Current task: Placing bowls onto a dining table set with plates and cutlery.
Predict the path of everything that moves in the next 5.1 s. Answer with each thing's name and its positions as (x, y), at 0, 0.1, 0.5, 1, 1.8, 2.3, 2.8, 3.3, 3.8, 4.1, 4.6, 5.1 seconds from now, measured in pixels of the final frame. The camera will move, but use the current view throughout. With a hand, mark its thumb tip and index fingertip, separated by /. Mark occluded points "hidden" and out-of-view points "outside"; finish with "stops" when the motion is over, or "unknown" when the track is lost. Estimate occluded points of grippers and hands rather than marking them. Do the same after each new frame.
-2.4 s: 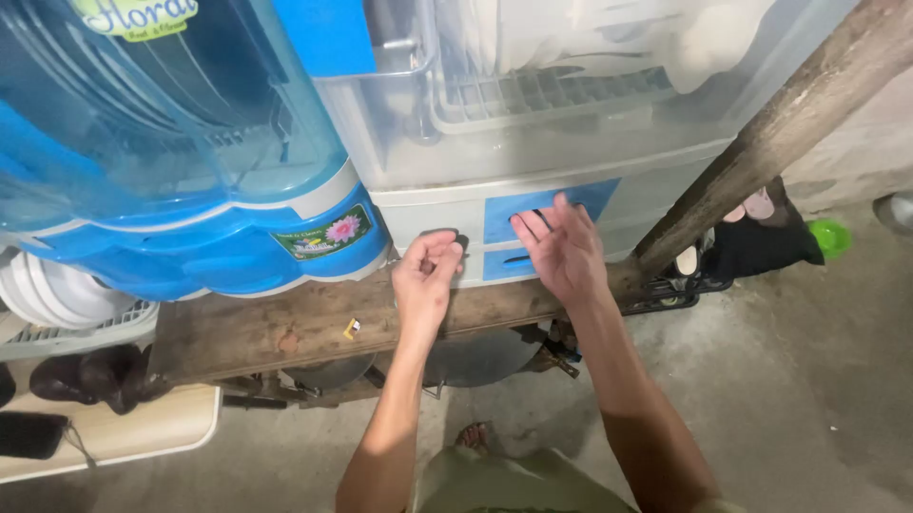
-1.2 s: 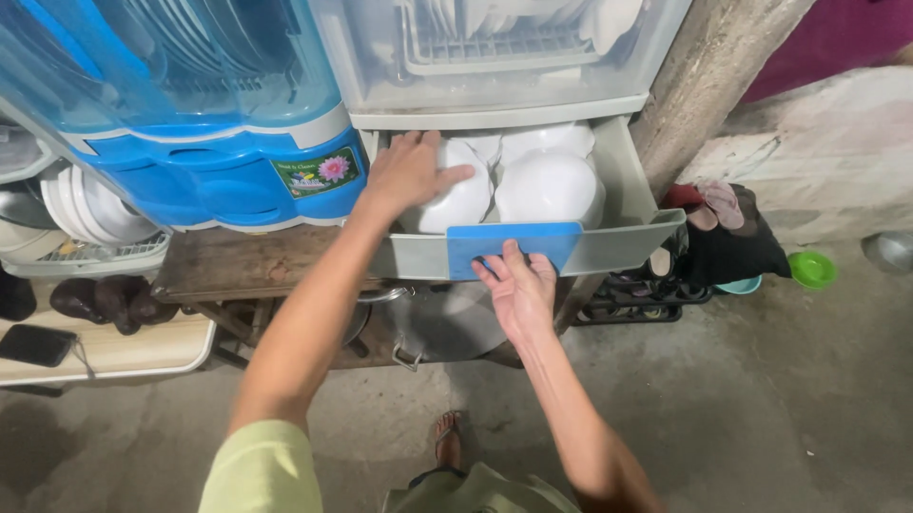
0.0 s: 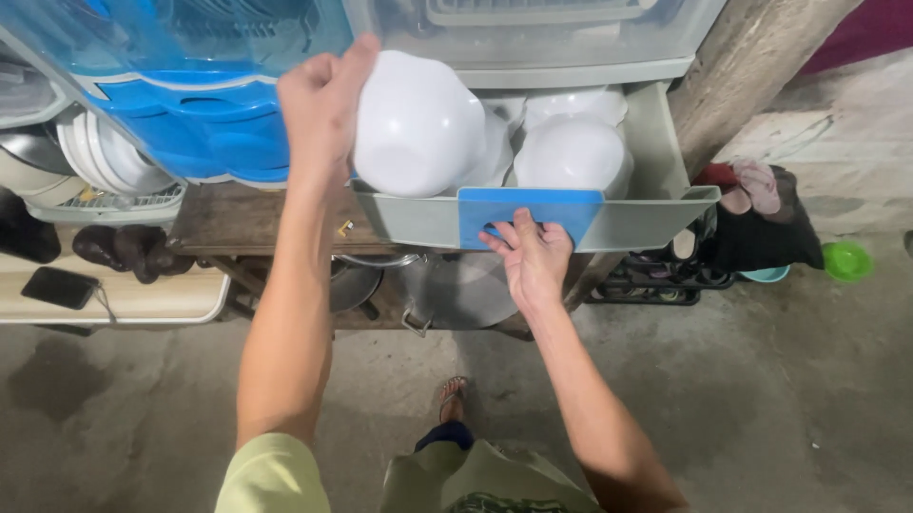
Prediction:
grey plastic drawer with blue handle panel: (528, 217) (523, 213) (530, 159) (516, 118) (516, 118) hidden hidden hidden hidden hidden hidden hidden
white scalloped bowl: (417, 124) (407, 124) (409, 144) (452, 156) (749, 342) outside outside outside outside outside outside outside
left hand: (365, 42)/(359, 95) (343, 40)/(346, 95) (353, 77)/(355, 127) (424, 122)/(411, 153) (714, 277)/(741, 295) outside outside outside outside outside outside outside
right hand: (523, 208)/(517, 209) (516, 203)/(509, 202) (523, 144)/(524, 162) (530, 134)/(513, 142) (782, 398)/(800, 388) outside outside outside outside outside outside outside

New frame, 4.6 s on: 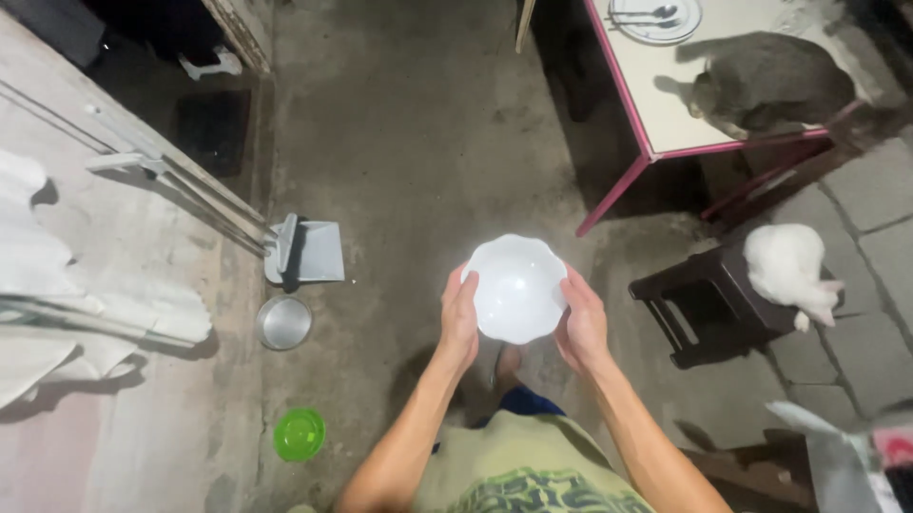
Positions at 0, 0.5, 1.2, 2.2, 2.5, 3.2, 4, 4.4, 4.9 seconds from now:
white scalloped bowl: (515, 288) (543, 134) (579, 14) outside (722, 4) (725, 20) outside stops
left hand: (472, 274)/(480, 259) (509, 113)/(515, 111) outside outside outside outside outside (754, 17)/(761, 24) (665, 93)/(670, 106)
right hand: (565, 281)/(549, 260) (589, 114)/(575, 103) outside outside (740, 5)/(746, 13) (737, 26)/(743, 38) (751, 16)/(758, 28) (748, 38)/(759, 56) (590, 110)/(594, 136)

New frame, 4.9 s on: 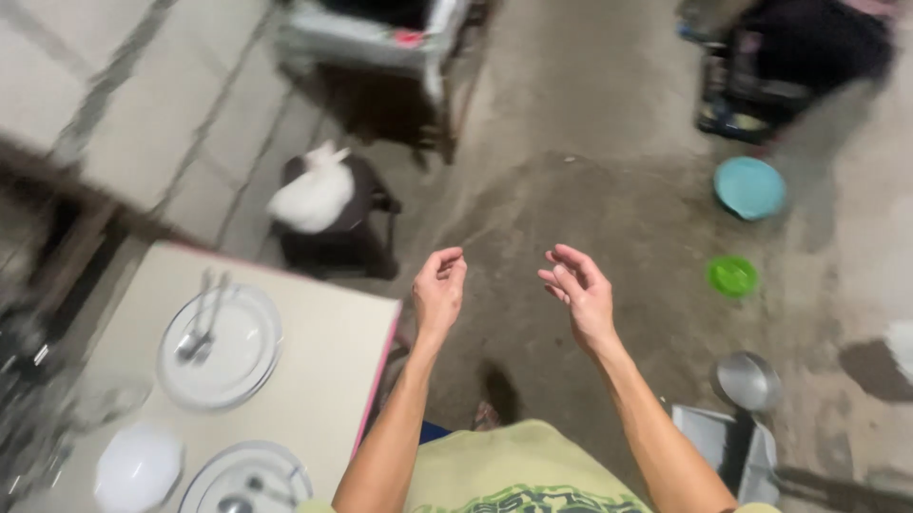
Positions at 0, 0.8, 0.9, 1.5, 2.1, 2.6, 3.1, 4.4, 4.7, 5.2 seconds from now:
left hand: (460, 260)/(456, 251) (532, 120)/(532, 117) (534, 91)/(534, 88) outside outside outside outside outside outside outside
right hand: (560, 267)/(559, 247) (634, 141)/(636, 133) (635, 114)/(636, 107) outside outside outside outside outside outside outside

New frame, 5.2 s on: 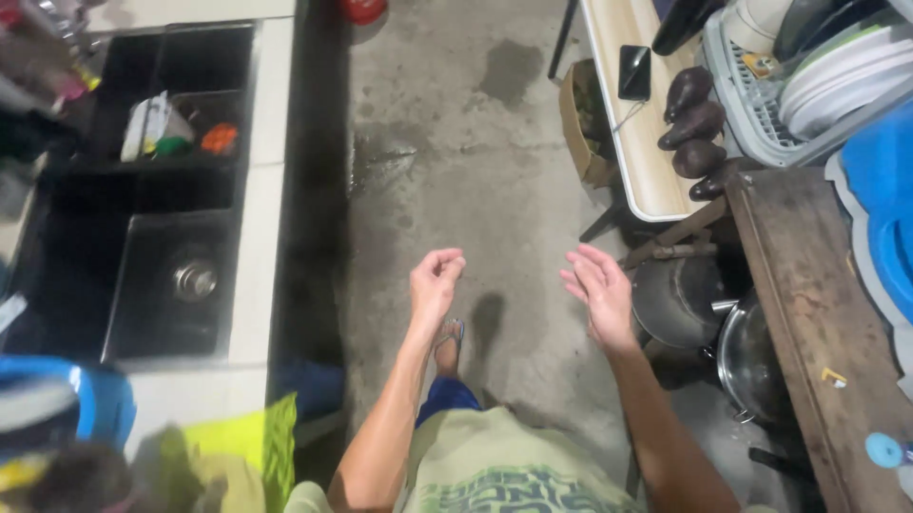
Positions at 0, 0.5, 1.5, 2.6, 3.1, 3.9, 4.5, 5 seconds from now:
left hand: (458, 260)/(458, 253) (501, 135)/(502, 133) (804, 235)/(803, 240) outside outside outside outside outside
right hand: (580, 264)/(580, 247) (623, 177)/(626, 169) (838, 347)/(849, 350) outside outside outside outside outside

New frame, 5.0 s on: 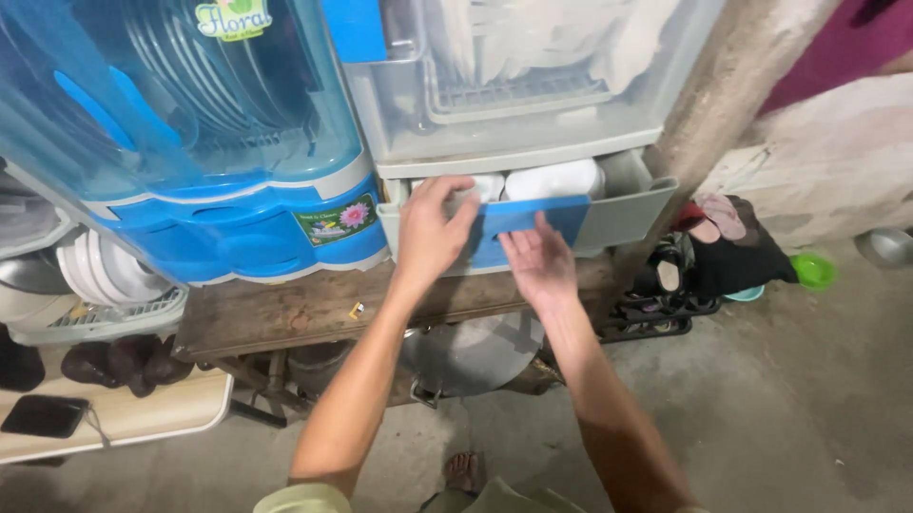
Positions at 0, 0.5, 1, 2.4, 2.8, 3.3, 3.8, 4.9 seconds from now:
grey plastic drawer with blue handle panel: (526, 228) (534, 269) (536, 271) (542, 263) (536, 228) (535, 195) (518, 198) hidden
white scalloped bowl: (468, 190) (475, 217) (472, 217) (465, 168) (473, 183) (477, 214) (539, 286) outside
left hand: (473, 197)/(467, 182) (488, 212)/(466, 177) (503, 223)/(457, 159) (423, 109)/(409, 156) (408, 132)/(428, 133) (419, 174)/(437, 187) (483, 256)/(496, 241) outside
right hand: (543, 215)/(530, 210) (546, 265)/(545, 262) (549, 265)/(546, 265) (543, 258)/(542, 256) (533, 219)/(534, 227) (521, 201)/(516, 197) (592, 272)/(586, 252) outside

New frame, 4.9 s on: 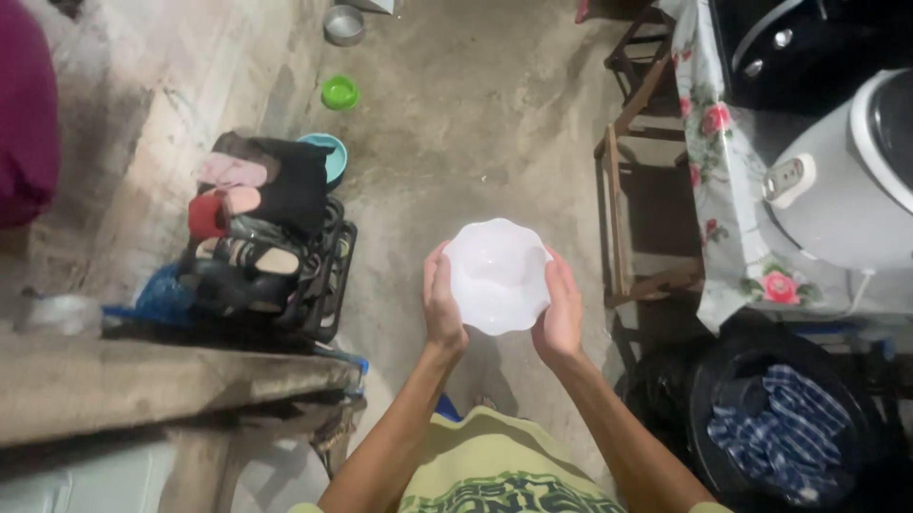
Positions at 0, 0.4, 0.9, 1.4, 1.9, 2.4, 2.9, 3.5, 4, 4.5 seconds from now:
white scalloped bowl: (496, 276) (456, 166) (444, 60) outside outside outside outside outside outside outside
left hand: (440, 258)/(451, 240) (410, 142)/(420, 138) (405, 31)/(413, 37) outside outside outside outside outside outside outside
right hand: (555, 265)/(537, 245) (505, 160)/(491, 143) (488, 57)/(481, 47) outside outside outside outside outside outside outside

